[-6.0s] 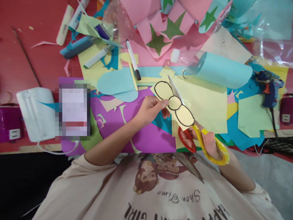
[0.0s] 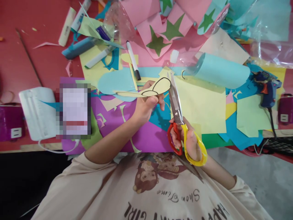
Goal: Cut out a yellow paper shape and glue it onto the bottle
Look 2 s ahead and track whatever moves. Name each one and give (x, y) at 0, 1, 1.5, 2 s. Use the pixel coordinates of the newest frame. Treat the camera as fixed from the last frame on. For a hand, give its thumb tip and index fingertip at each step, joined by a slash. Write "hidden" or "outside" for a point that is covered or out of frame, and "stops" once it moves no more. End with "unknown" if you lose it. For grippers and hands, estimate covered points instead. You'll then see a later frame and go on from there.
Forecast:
yellow paper bow with black outline: (149, 93) (149, 95) (150, 97) (151, 99)
left hand: (156, 95)/(158, 90) (163, 91)/(158, 105) unknown
right hand: (191, 129)/(171, 123) (205, 132)/(172, 122) stops

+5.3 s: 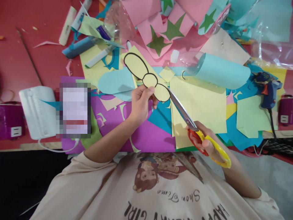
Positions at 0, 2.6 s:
yellow paper bow with black outline: (150, 81) (157, 85)
left hand: (157, 83)/(155, 98) (165, 93)/(162, 106)

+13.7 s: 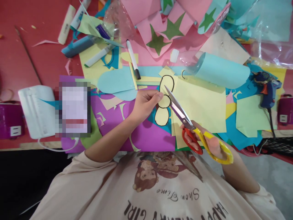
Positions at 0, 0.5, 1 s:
left hand: (163, 93)/(148, 104) (164, 95)/(152, 107) (169, 98)/(159, 111)

